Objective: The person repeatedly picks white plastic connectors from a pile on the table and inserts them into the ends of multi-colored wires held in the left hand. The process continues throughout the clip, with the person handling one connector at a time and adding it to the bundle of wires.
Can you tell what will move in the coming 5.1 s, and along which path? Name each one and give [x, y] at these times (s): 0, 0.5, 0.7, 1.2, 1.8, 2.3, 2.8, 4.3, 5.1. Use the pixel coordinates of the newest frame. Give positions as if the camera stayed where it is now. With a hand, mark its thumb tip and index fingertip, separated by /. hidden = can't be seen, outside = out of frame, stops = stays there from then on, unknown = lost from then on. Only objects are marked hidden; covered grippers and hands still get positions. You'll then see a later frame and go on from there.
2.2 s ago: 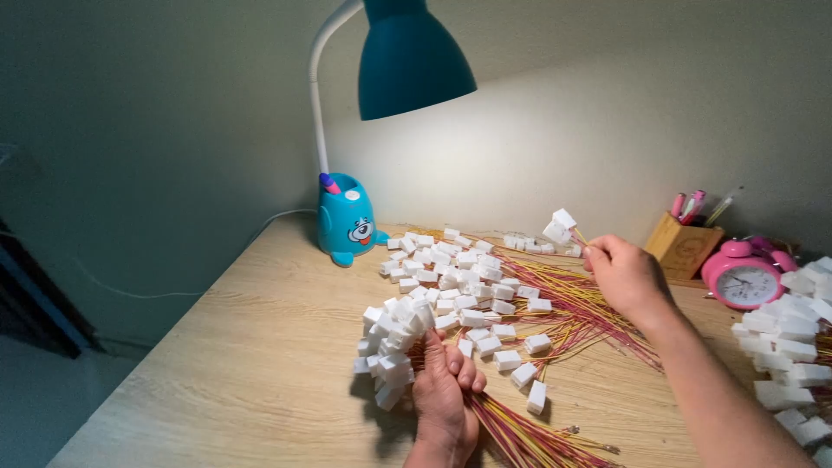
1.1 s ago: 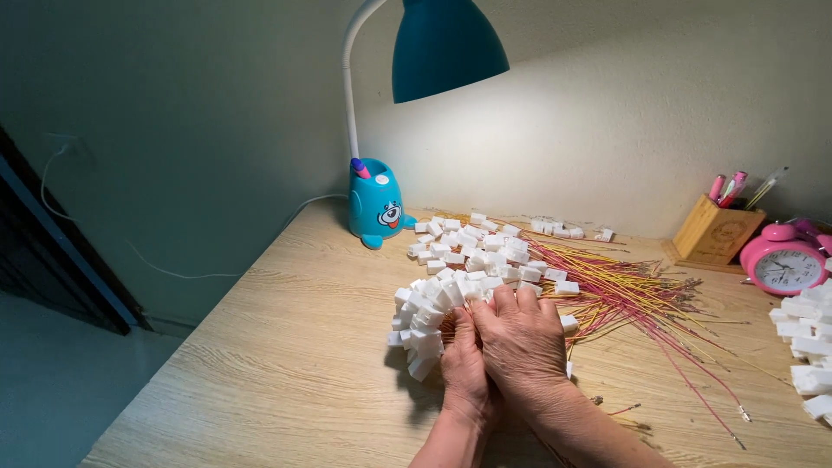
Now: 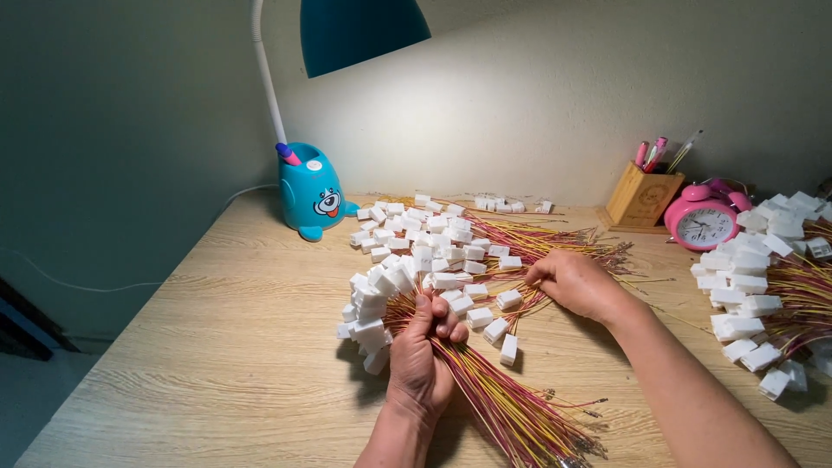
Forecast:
bundle of red and yellow wires with white connectors: [407, 319] [393, 327] [398, 321] stops
small bunch of wires with white connectors: hidden hidden hidden [496, 217] [508, 201] [502, 219] [485, 221] [552, 125] [412, 269]
left hand: [421, 293]/[429, 293] [405, 296]/[428, 309] [415, 296]/[430, 309] [417, 295]/[432, 310] [418, 294]/[432, 308] [417, 294]/[432, 309] [417, 292]/[433, 308] [417, 293]/[429, 306] [411, 294]/[439, 282]
right hand: [541, 284]/[526, 284] [512, 243]/[518, 250] [519, 237]/[522, 249] [535, 232]/[542, 236] [550, 204]/[544, 209] [542, 224]/[538, 238] [504, 221]/[502, 233] [568, 139]/[557, 151] [441, 287]/[426, 269]

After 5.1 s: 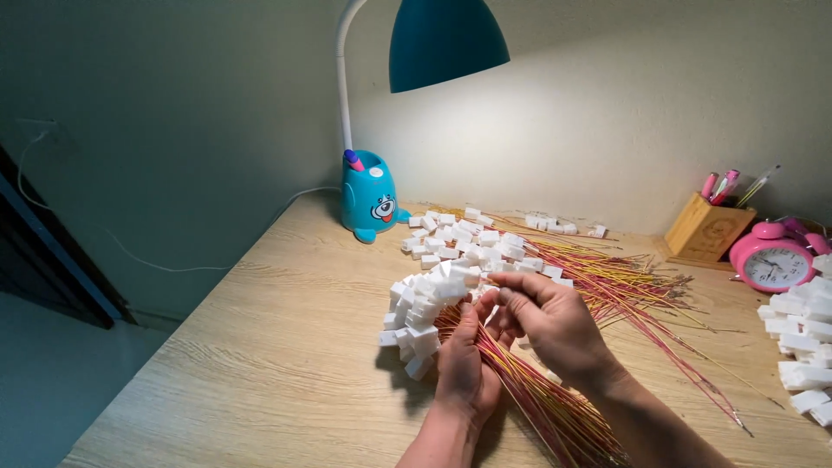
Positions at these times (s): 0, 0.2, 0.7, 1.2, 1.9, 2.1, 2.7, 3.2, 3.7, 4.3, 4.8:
small bunch of wires with white connectors: hidden hidden hidden hidden hidden hidden hidden hidden [533, 181] [526, 240] [567, 202]
left hand: [466, 301]/[493, 293] [469, 303]/[492, 300] [466, 303]/[487, 291] [465, 305]/[479, 301] [455, 301]/[469, 303] [457, 300]/[471, 301] [458, 300]/[472, 311] [458, 301]/[470, 301] stops
right hand: [501, 297]/[486, 278] [488, 298]/[480, 297] [478, 313]/[480, 312] [496, 315]/[480, 314] [545, 255]/[545, 255] [534, 258]/[539, 258] [513, 255]/[524, 225] [493, 231]/[481, 233] [543, 177]/[538, 178] [527, 254]/[530, 259] [568, 210]/[563, 218]

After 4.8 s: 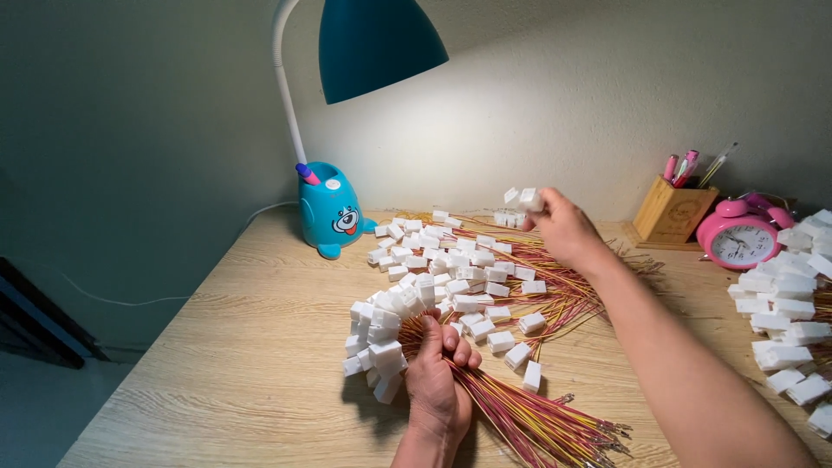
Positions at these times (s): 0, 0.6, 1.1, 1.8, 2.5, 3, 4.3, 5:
small bunch of wires with white connectors: [528, 200] [475, 215] [419, 292] hidden hidden hidden hidden hidden
small bunch of wires with white connectors: hidden hidden hidden hidden [513, 243] [474, 238] [436, 279] [423, 294]
left hand: [424, 315]/[439, 314] [420, 316]/[449, 333] [421, 318]/[445, 306] [420, 319]/[454, 298] [418, 316]/[433, 312] [420, 315]/[433, 312] [424, 319]/[454, 300] [430, 314]/[446, 305]
right hand: [530, 209]/[526, 217] [503, 232]/[482, 241] [431, 309]/[423, 318] [456, 300]/[444, 300] [518, 246]/[519, 258] [485, 237]/[481, 239] [460, 297]/[440, 293] [438, 333]/[436, 302]

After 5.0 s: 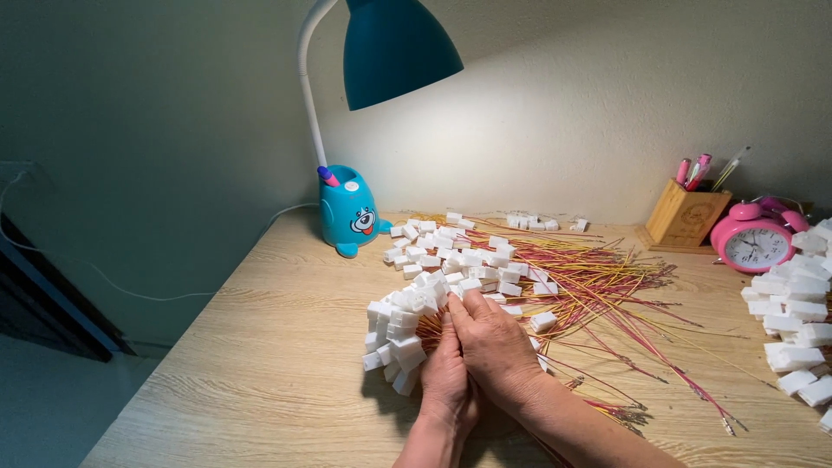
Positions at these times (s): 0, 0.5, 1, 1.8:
bundle of red and yellow wires with white connectors: [430, 335] [427, 336] [416, 338] [412, 342]
left hand: [446, 306]/[462, 299] [445, 315]/[463, 307] [426, 313]/[442, 310] [419, 312]/[430, 313]
right hand: [454, 327]/[452, 297] [450, 326]/[449, 297] [456, 376]/[464, 321] [609, 420]/[593, 385]

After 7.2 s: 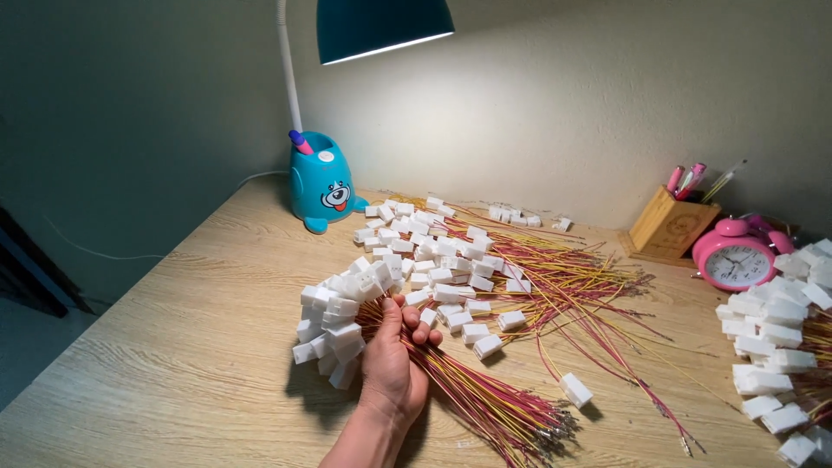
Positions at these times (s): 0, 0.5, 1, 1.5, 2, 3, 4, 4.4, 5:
small bunch of wires with white connectors: hidden hidden hidden hidden [501, 225] [488, 194] [390, 279] hidden hidden
left hand: [385, 298]/[402, 299] [388, 300]/[401, 302] [387, 299]/[402, 301] [383, 297]/[401, 298] [384, 298]/[401, 299] [386, 298]/[401, 298] [382, 307]/[406, 296] [389, 302]/[414, 294] [385, 301]/[392, 314]

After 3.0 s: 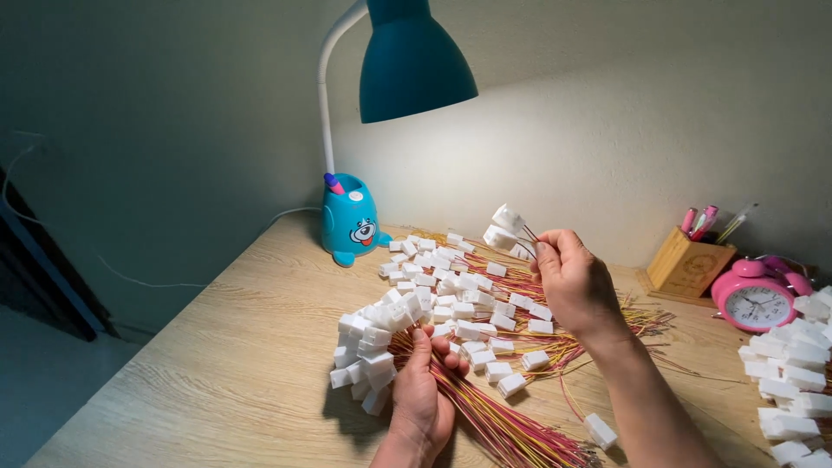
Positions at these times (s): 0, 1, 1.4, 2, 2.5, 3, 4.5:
small bunch of wires with white connectors: [515, 234] [422, 311] hidden hidden hidden hidden hidden
small bunch of wires with white connectors: hidden hidden [546, 313] [546, 313] [547, 312] [564, 302] [441, 294]
left hand: [417, 329]/[431, 329] [414, 338]/[435, 327] [421, 333]/[443, 326] [416, 332]/[424, 344] [416, 333]/[427, 346] [417, 333]/[427, 345] [417, 332]/[439, 321]
right hand: [542, 248]/[533, 255] [436, 331]/[438, 339] [426, 349]/[431, 355] [600, 386]/[586, 388] [568, 320]/[571, 325] [588, 306]/[583, 313] [450, 312]/[446, 316]

